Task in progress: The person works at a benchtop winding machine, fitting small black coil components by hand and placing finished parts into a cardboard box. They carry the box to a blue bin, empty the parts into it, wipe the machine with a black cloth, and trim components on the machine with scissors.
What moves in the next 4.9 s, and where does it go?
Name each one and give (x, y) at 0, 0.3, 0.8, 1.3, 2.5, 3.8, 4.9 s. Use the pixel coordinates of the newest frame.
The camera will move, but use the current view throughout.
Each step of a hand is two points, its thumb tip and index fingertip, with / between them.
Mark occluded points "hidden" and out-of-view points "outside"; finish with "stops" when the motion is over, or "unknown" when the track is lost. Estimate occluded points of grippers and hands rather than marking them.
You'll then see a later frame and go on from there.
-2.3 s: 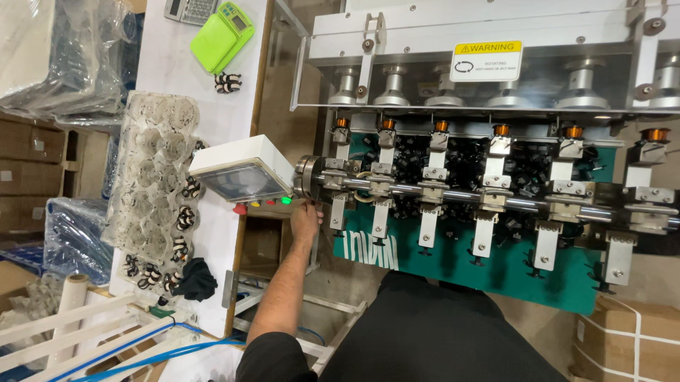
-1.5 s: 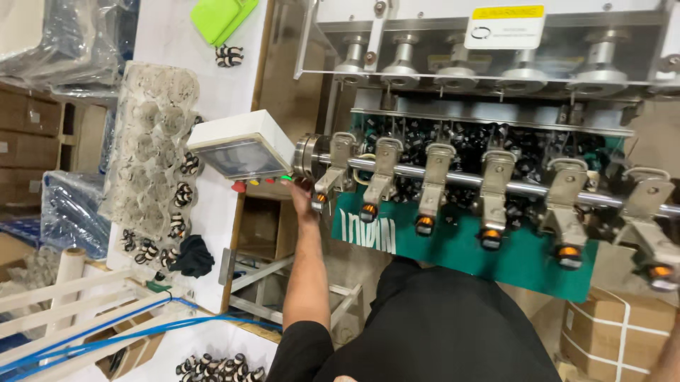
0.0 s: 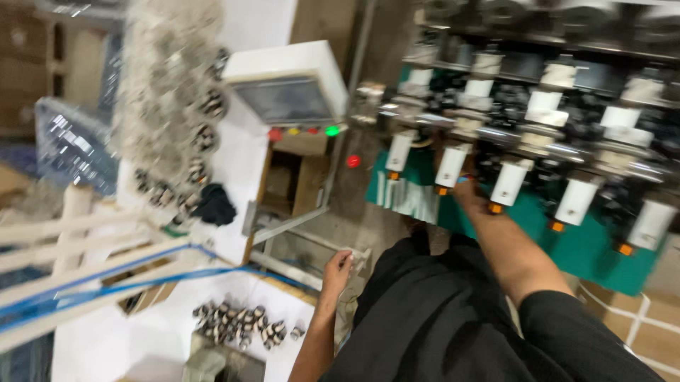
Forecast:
black cloth: (214, 205) (214, 205) (296, 182) (413, 207) (509, 270) (601, 255) (517, 217)
left hand: (353, 250)/(351, 244) (250, 206)/(232, 201) (291, 188)/(290, 187) (416, 217)/(411, 188) (494, 232)/(511, 237) (381, 260)/(373, 253) (369, 273)/(370, 276)
right hand: (446, 165)/(446, 148) (430, 183)/(432, 166) (408, 229)/(406, 217) (419, 210)/(409, 209) (515, 323)/(508, 269) (585, 239)/(625, 229) (511, 217)/(553, 208)

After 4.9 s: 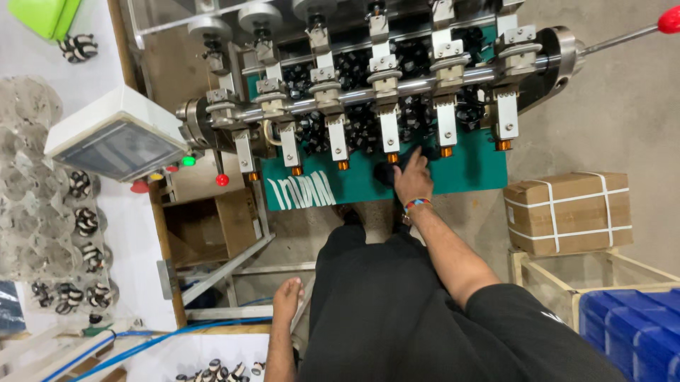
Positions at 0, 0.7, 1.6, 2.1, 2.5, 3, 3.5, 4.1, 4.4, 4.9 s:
black cloth: (395, 168) (382, 174) (381, 157) (364, 187) (367, 188) (513, 172) (445, 194) (392, 197) (360, 199) (389, 196)
left hand: (302, 275)/(306, 278) (301, 268)/(304, 268) (342, 165)/(348, 147) (313, 240)/(315, 236) (322, 246)/(323, 246) (348, 213)/(352, 209) (458, 215)/(435, 168) (385, 182)/(382, 181) (337, 178)/(359, 166) (389, 198)/(388, 186)
right hand: (395, 170)/(420, 147) (390, 171)/(371, 157) (384, 160)/(369, 140) (351, 178)/(357, 168) (357, 184)/(358, 159) (518, 165)/(525, 160) (470, 178)/(432, 170) (425, 210)/(375, 203) (392, 222)/(372, 188) (386, 195)/(374, 201)

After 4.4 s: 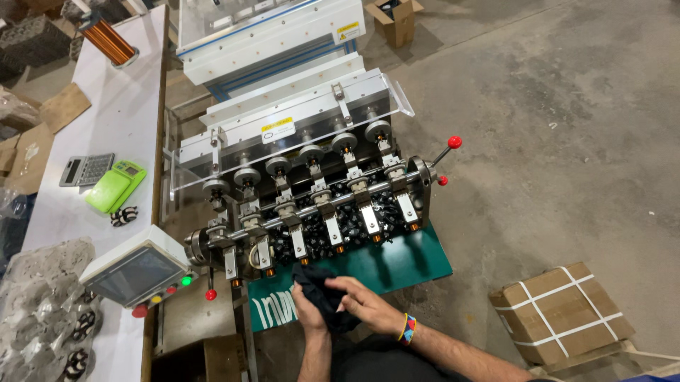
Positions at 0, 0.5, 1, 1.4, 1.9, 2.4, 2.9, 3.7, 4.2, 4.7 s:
black cloth: (322, 294) (346, 288) (312, 308) (332, 266) (363, 286) (225, 372) outside stops
roll of white masking tape: (259, 257) (259, 257) (259, 257) (259, 257) (259, 257) (259, 257) (259, 257) (344, 305) (419, 321) (412, 304)
left hand: (304, 281)/(322, 271) (342, 286)/(341, 278) (294, 279)/(305, 258) (339, 302)/(349, 278) (352, 315)/(346, 297) outside/(204, 361) outside (350, 321)/(341, 309) (404, 287)/(394, 280) (397, 277)/(389, 270)
right hand: (345, 303)/(330, 283) (346, 291)/(338, 299) (330, 337)/(321, 308) (327, 285)/(328, 258) (357, 272)/(350, 278) (325, 331)/(320, 306) (285, 263)/(273, 254) (353, 327)/(352, 312) (414, 310)/(409, 326) (403, 301)/(403, 318)

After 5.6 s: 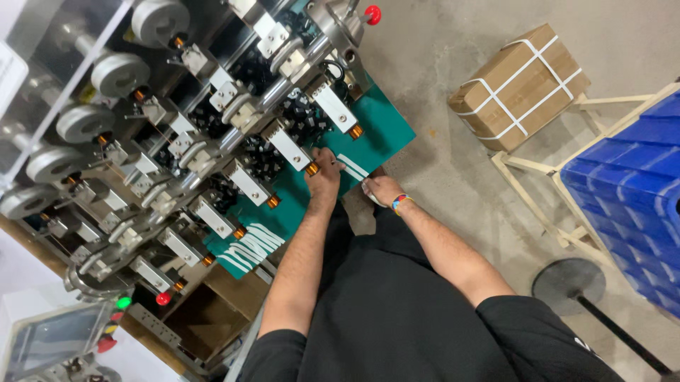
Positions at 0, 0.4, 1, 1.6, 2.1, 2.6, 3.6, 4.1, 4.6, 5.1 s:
roll of white masking tape: (371, 190) (362, 208) (360, 206) (360, 199) (356, 215) (345, 212) (346, 222) (335, 223) (337, 213) (328, 233)
left hand: (344, 160)/(331, 155) (357, 205)/(345, 200) (345, 195)/(328, 182) (332, 169)/(311, 159) (335, 187)/(324, 187) (338, 203)/(320, 191) (329, 199)/(318, 199) (330, 211)/(315, 205) (310, 184)/(299, 181) (318, 206)/(308, 205)
right hand: (359, 180)/(365, 194) (352, 218)/(353, 209) (348, 209)/(353, 205) (349, 191)/(358, 201) (350, 209)/(351, 218) (334, 216)/(341, 212) (340, 216)/(342, 227) (323, 228)/(330, 222) (334, 206)/(337, 221) (325, 223)/(324, 231)

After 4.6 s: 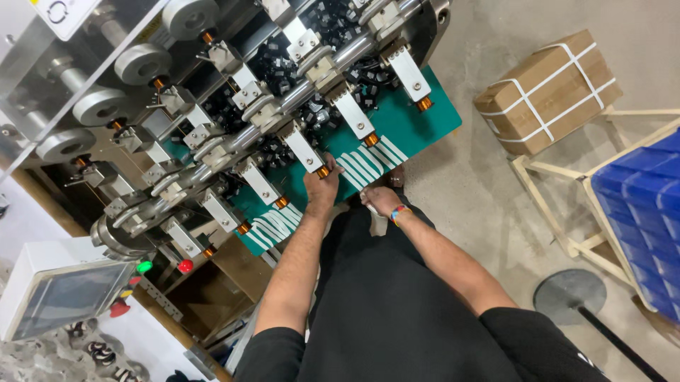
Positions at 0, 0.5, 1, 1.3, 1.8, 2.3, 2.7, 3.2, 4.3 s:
roll of white masking tape: (368, 197) (363, 215) (358, 213) (361, 217) (349, 224) (353, 206) (346, 226) stops
left hand: (342, 165)/(332, 161) (347, 189)/(337, 187) (347, 207)/(333, 194) (340, 189)/(328, 186) (347, 220)/(335, 212) (329, 181)/(313, 166) (337, 210)/(326, 209) (334, 218)/(318, 203) (312, 187)/(308, 191)
right hand: (362, 191)/(363, 207) (356, 206)/(352, 214) (343, 219)/(348, 211) (353, 205)/(348, 216) (337, 230)/(342, 224) (342, 197)/(351, 207) (338, 226)/(336, 228) (331, 228)/(339, 227) (336, 216)/(334, 227)

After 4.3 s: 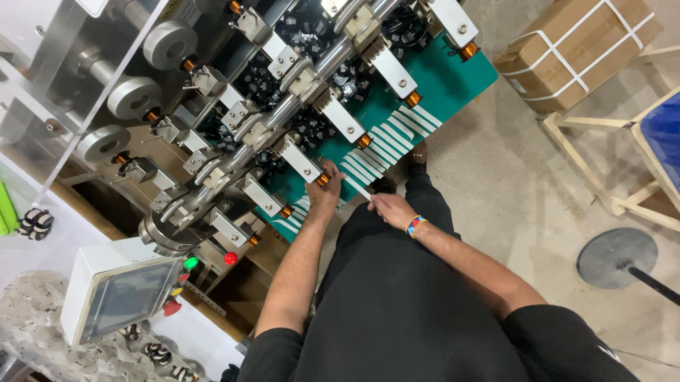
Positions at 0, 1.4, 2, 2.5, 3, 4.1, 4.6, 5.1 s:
roll of white masking tape: (376, 203) (383, 201) (376, 215) (370, 195) (365, 211) (370, 216) (367, 217) (365, 206)
left hand: (341, 166)/(338, 171) (338, 191)/(319, 187) (354, 195)/(359, 193) (336, 171)/(327, 170) (359, 212)/(347, 204) (358, 218)/(344, 197) (351, 206)/(354, 203) (334, 181)/(323, 172)
right hand: (370, 194)/(368, 206) (367, 193)/(376, 201) (376, 219)/(374, 222) (359, 189)/(363, 198) (358, 225)/(356, 213) (369, 220)/(372, 224) (373, 224)/(373, 228) (359, 198)/(359, 208)

